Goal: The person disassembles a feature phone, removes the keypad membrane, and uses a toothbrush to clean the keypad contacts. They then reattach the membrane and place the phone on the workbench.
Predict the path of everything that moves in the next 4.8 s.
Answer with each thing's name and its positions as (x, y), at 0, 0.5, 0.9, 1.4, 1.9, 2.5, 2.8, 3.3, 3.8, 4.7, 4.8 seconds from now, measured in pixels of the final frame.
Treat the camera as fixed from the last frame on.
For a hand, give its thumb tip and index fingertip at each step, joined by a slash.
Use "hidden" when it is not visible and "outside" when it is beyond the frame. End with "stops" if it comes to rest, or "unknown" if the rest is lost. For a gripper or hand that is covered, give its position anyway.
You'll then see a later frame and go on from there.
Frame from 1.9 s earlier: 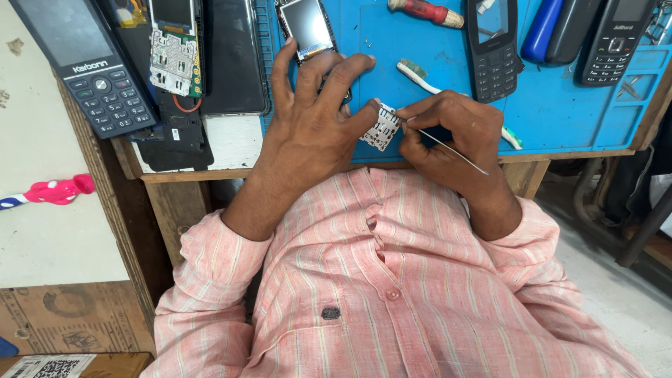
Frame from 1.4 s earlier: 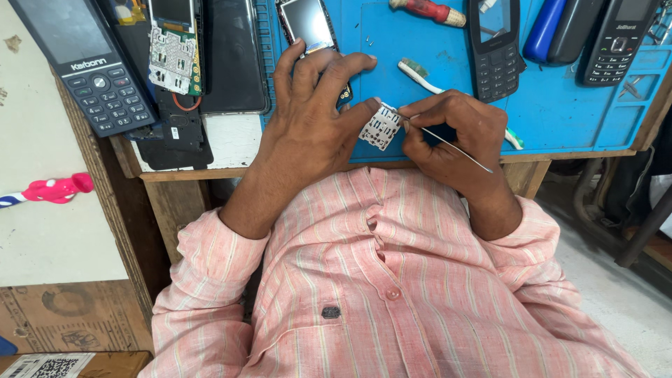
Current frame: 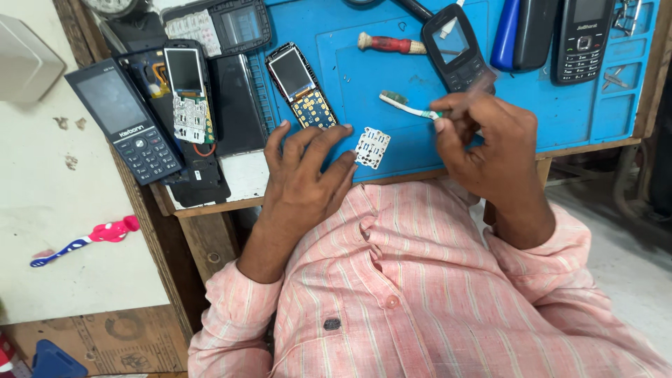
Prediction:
white keypad membrane: (372, 147) (372, 147) (374, 151) (371, 156) (374, 158) (378, 128) (366, 125) (373, 128) (367, 156) (403, 98) (407, 97)
metal tweezers: (470, 94) (385, 96) stops
left hand: (353, 168)/(350, 157) (347, 165)/(348, 157) (307, 154)/(315, 141) (306, 155)/(309, 144) (318, 160)/(318, 147) (362, 150)/(362, 139) (346, 141)/(350, 142) (354, 147)/(353, 145) (347, 156)/(361, 157) (317, 145)/(263, 103) (327, 133)/(251, 85)
right hand: (437, 117)/(438, 105) (407, 127)/(405, 113) (389, 143)/(372, 130) (378, 153)/(366, 141) (380, 145)/(377, 136) (402, 125)/(399, 126) (402, 124)/(396, 126) (404, 122)/(394, 125) (377, 146)/(348, 134) (420, 96)/(425, 84) (423, 93)/(430, 79)

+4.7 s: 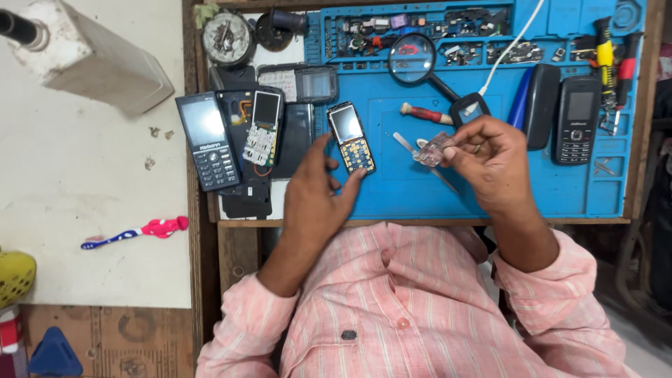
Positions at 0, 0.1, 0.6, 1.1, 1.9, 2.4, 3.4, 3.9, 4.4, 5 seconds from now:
white keypad membrane: (433, 150) (436, 150) (438, 144) (433, 154) (405, 164) (401, 161) stops
opened feature phone with exposed keypad board: (351, 139) (351, 138) (360, 133) (370, 136) (397, 141) (396, 141) (394, 141) stops
left hand: (361, 171)/(327, 134) (370, 165)/(322, 120) (382, 161)/(328, 100) (375, 151)/(366, 128) (391, 166)/(388, 130) (391, 161)/(387, 130) (391, 161)/(387, 130) (390, 161)/(387, 131) (391, 160)/(388, 132) (390, 159)/(394, 139)
right hand: (447, 148)/(452, 140) (450, 147)/(456, 137) (453, 145)/(458, 134) (449, 149)/(449, 140) (418, 157)/(418, 145) (414, 156)/(419, 145) (407, 155)/(414, 146) stops

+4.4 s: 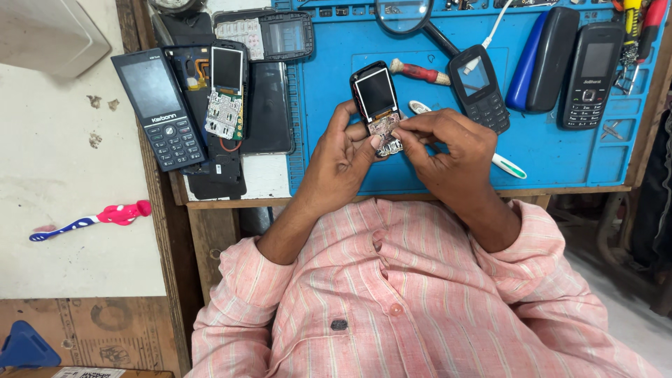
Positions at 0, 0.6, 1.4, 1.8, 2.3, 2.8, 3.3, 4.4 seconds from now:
white keypad membrane: (385, 136) (384, 137) (386, 140) (394, 151) (387, 146) (377, 142) (394, 142) (380, 145)
opened feature phone with exposed keypad board: (378, 110) (376, 110) (377, 115) (387, 124) (379, 119) (365, 118) (375, 128) (365, 148)
green and white toothbrush: (498, 161) (498, 161) (498, 161) (498, 161) (498, 161) (498, 161) hidden (455, 129)
left hand: (378, 137)/(373, 103) (377, 136)/(380, 110) (378, 140)/(380, 112) (386, 153)/(389, 119) (382, 147)/(385, 118) (369, 144)/(366, 113) (353, 172)/(336, 126) (368, 172)/(378, 144)
right hand: (396, 131)/(404, 120) (395, 130)/(405, 122) (399, 139)/(412, 95) (403, 144)/(402, 125) (394, 148)/(392, 127) (396, 145)/(390, 121) (407, 135)/(398, 119) (462, 150)/(467, 135)

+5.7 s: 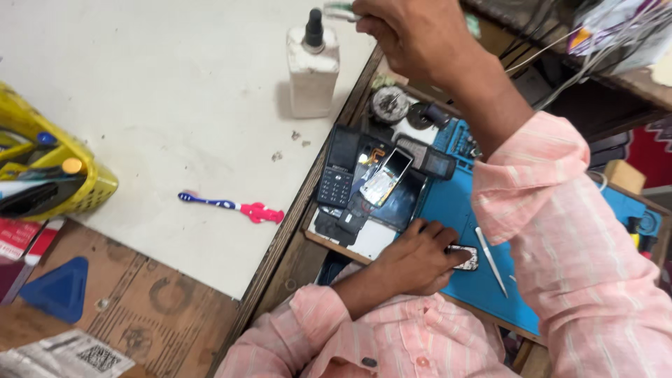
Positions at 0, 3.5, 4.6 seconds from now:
white keypad membrane: (463, 257) (472, 243) (477, 233)
opened feature phone with exposed keypad board: (454, 256) (464, 244) (469, 235)
green and white toothbrush: (362, 15) hidden (534, 258)
left hand: (448, 274)/(465, 258) (460, 257)/(472, 241) (471, 254)/(480, 233)

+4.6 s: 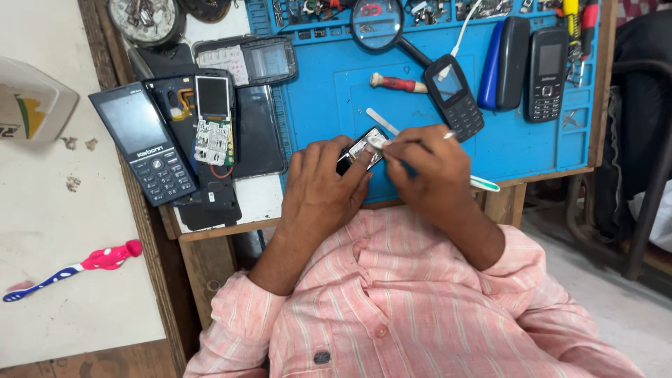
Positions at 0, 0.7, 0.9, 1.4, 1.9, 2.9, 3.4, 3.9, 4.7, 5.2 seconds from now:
green and white toothbrush: (441, 168) (440, 154) (448, 153) (440, 171) (450, 175) (440, 167) (474, 114) (461, 145) (461, 150) (445, 154)
left hand: (368, 178)/(371, 148) (367, 176)/(371, 148) (366, 175)/(370, 148) (364, 175)/(369, 147) (365, 175)/(369, 147) (367, 176)/(371, 149) (368, 178)/(370, 149) (359, 181)/(371, 161) (355, 182)/(371, 164) (354, 184)/(373, 163)
right hand: (390, 150)/(392, 147) (394, 142)/(394, 137) (399, 139)/(401, 136) (398, 158)/(400, 154) (402, 158)/(406, 156) (392, 147)/(394, 144) (445, 105)/(448, 96) (409, 154)/(409, 140) (405, 148)/(404, 143) (394, 150)/(389, 146)

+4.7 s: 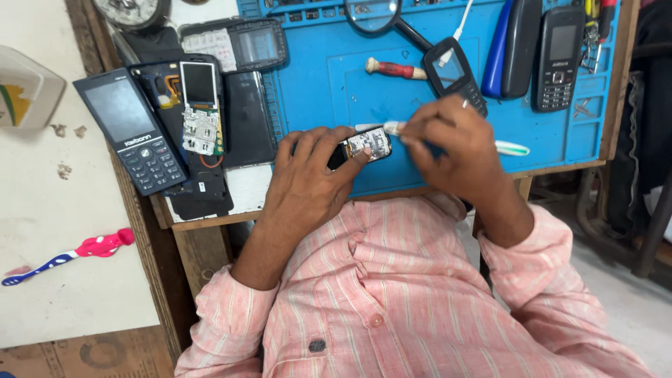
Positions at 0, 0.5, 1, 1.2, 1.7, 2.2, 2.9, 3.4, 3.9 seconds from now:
white keypad membrane: (369, 145) (369, 144) (372, 159) (376, 169) (371, 142) (367, 148) (367, 147) (362, 142) (364, 140)
opened feature phone with exposed keypad board: (354, 148) (354, 148) (354, 161) (365, 166) (364, 113) (359, 121) (357, 120) (347, 120) (349, 121)
green and white toothbrush: (457, 140) (440, 144) (422, 114) (430, 121) stops
left hand: (350, 171)/(367, 152) (350, 172)/(369, 152) (350, 181)/(363, 154) (351, 170)/(373, 145) (363, 160)/(319, 92) (358, 151)/(346, 113) (359, 149)/(345, 120) (359, 146)/(341, 126) (362, 146)/(342, 127)
right hand: (404, 136)/(402, 130) (392, 138)/(386, 134) (392, 101)/(382, 91) (387, 149)/(379, 130) (387, 138)/(384, 115) (379, 147)/(378, 123) (379, 144)/(382, 114) (378, 138)/(380, 124) (379, 138)/(382, 124)

